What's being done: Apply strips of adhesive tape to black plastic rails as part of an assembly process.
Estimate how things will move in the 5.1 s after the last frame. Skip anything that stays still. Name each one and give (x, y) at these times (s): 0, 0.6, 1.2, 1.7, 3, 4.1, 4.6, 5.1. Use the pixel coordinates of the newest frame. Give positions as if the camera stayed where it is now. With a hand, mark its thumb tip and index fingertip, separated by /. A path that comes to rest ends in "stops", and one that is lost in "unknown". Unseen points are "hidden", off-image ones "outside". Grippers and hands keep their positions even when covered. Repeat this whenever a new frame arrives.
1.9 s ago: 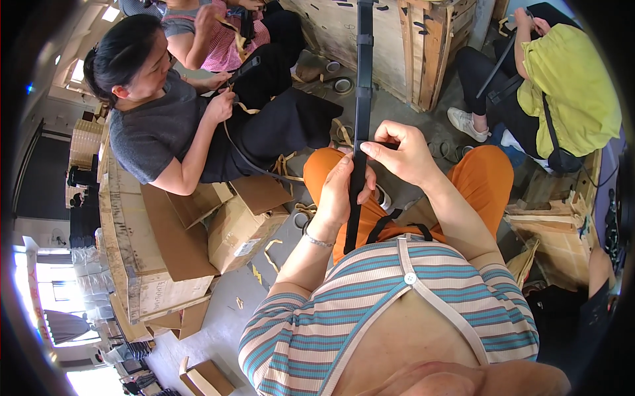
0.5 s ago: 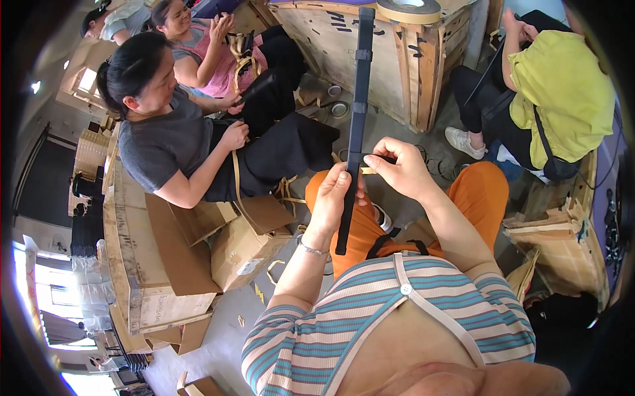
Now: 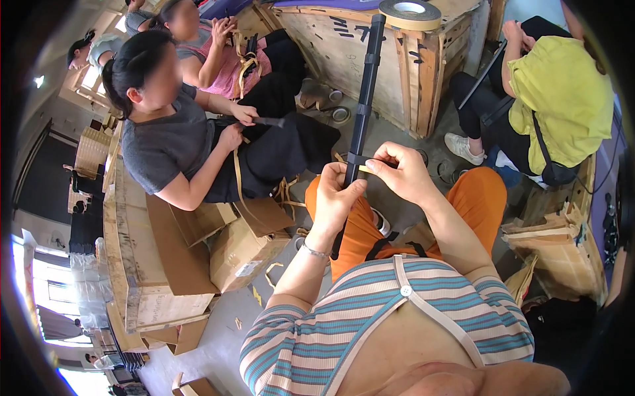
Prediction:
black plastic rail: (359, 134) (359, 140) (354, 147) (356, 142) (355, 136) stops
left hand: (362, 179)/(351, 173) (350, 177)/(340, 169) (345, 177)/(346, 168) (346, 185)/(346, 166) stops
right hand: (370, 163)/(377, 166) (368, 165)/(377, 170) (365, 161)/(373, 167) (365, 157)/(374, 166) (355, 155)/(380, 168) stops

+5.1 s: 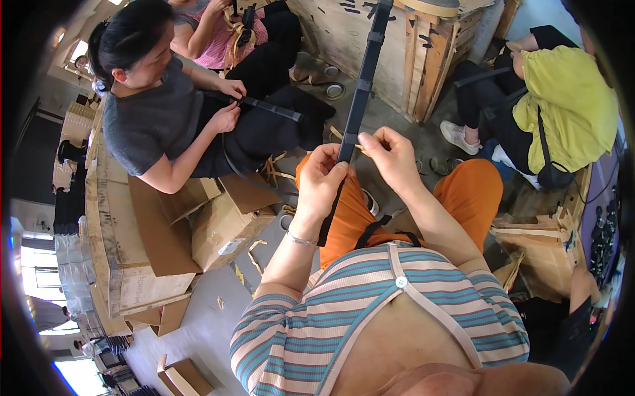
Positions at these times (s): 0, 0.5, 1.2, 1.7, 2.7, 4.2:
black plastic rail: (356, 115) (346, 110) (338, 105) (345, 107) (346, 112) (335, 128)
black tape strip with yellow backing: (371, 148) (374, 145) (360, 145) (355, 144) (359, 143) (355, 153)
left hand: (347, 164)/(345, 151) (346, 157)/(337, 154) (329, 154)/(316, 148) (335, 153)/(322, 148) (338, 153)/(324, 149) (319, 151)/(337, 162)
right hand: (361, 136)/(373, 151) (370, 142)/(380, 150) (345, 143)/(364, 150) (342, 142)/(360, 151) (339, 138)/(362, 150) (360, 146)/(374, 155)

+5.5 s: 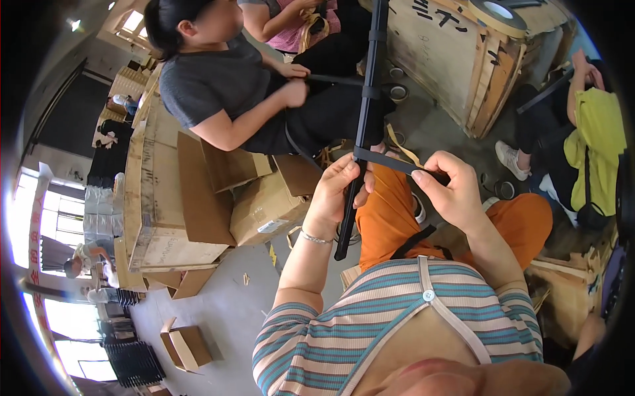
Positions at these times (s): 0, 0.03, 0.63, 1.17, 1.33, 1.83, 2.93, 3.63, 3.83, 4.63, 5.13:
black plastic rail: (365, 119) (366, 121) (384, 119) (397, 115) (395, 105) (422, 88) (433, 72) (439, 91) (441, 94) (394, 71) (474, 137)
black tape strip with yellow backing: (412, 169) (412, 171) (420, 175) (428, 160) (416, 151) (432, 113) (447, 104) (446, 114) (448, 118) (453, 149) (439, 117)
left hand: (353, 161)/(370, 164) (353, 162)/(370, 165) (370, 159)/(379, 166) (381, 146)/(391, 167) (382, 134)/(391, 156) (417, 112)/(416, 124) (427, 100)/(436, 114) (434, 113)/(441, 127) (436, 117)/(440, 130) (392, 92)/(414, 123) (461, 175)/(455, 192)
right hand: (418, 174)/(431, 180) (418, 175)/(432, 181) (422, 176)/(434, 182) (432, 163)/(437, 164) (417, 153)/(418, 145) (424, 112)/(427, 115) (440, 100)/(446, 102) (444, 112)/(450, 116) (445, 117)/(451, 121) (464, 157)/(465, 162) (452, 116)/(449, 124)

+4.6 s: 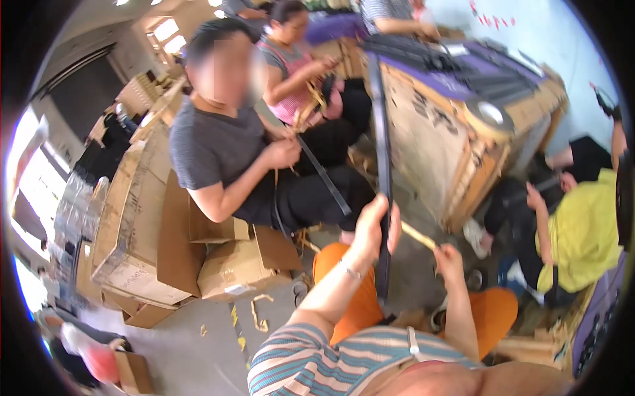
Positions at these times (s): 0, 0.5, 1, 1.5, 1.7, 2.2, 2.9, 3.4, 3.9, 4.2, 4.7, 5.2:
black plastic rail: (384, 173) (446, 235) (478, 233) (401, 193) (394, 191) (413, 207) (416, 217) (416, 210) (416, 211) (414, 211) (410, 208) (406, 204)
black tape strip with yellow backing: (427, 242) (417, 215) (442, 217) (419, 269) (414, 268) (432, 254) (408, 256) (406, 252) (407, 250) (404, 249) (404, 246) (399, 247)
left hand: (378, 193)/(392, 222) (429, 269)/(421, 283) (417, 314)/(415, 309) (406, 257)/(408, 258) (404, 258)/(404, 258) (401, 254)/(409, 257) (387, 246)/(411, 251) (388, 242)/(412, 247) (389, 238)/(411, 249) (390, 236)/(410, 247) unknown
right hand: (436, 249)/(436, 254) (429, 215)/(425, 221) (454, 220)/(455, 224) (416, 278)/(417, 275) (420, 276)/(416, 275) (432, 262)/(439, 266) (407, 258)/(406, 263) (402, 255)/(405, 259) (402, 254)/(405, 260) (401, 253)/(407, 261) (397, 252)/(402, 259) (390, 252)/(403, 263)

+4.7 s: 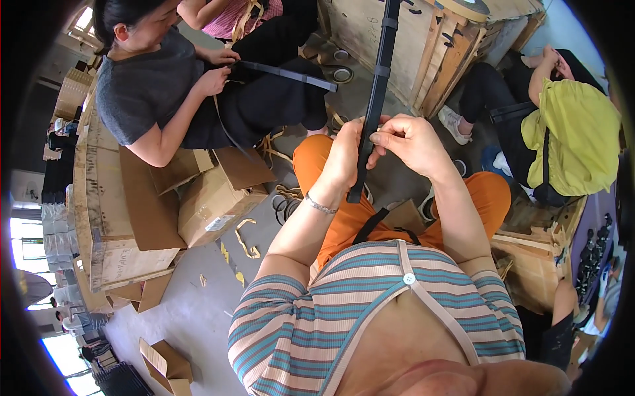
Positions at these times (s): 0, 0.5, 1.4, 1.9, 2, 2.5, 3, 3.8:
black plastic rail: (381, 86) (375, 83) (409, 84) (386, 78) (382, 74) (387, 68) (387, 67) (365, 68)
black tape strip with yellow backing: (381, 131) (375, 133) (404, 146) (396, 137) (395, 135) (401, 141) (410, 145) (417, 155)
right hand: (374, 138)/(382, 147) (366, 139)/(384, 152) (404, 126)/(393, 114) (398, 137)/(405, 145) (399, 136)/(405, 143) (409, 146)/(422, 155) (418, 150)/(433, 154) (423, 161)/(444, 166)

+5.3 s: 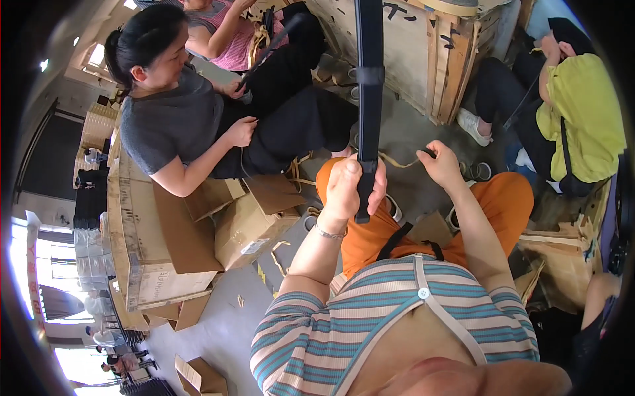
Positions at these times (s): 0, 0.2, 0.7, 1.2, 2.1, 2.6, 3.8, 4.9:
black plastic rail: (370, 84) (368, 97) (431, 112) (431, 111) (378, 31) outside hidden hidden
black tape strip with yellow backing: (425, 154) (415, 122) (398, 119) (395, 122) (421, 172) (434, 168) (451, 176) (429, 118)
left hand: (347, 157)/(382, 180) (345, 151)/(380, 179) (414, 186)/(415, 201) (414, 217)/(414, 221) (378, 97)/(374, 107) outside (432, 207)/(435, 215) (412, 30)/(409, 28)
right hand: (420, 153)/(428, 151) (409, 130)/(410, 125) (410, 107)/(400, 113) (410, 110)/(399, 114) (416, 176)/(420, 172) (428, 172)/(431, 168) (454, 153)/(458, 162) (428, 121)/(428, 127)

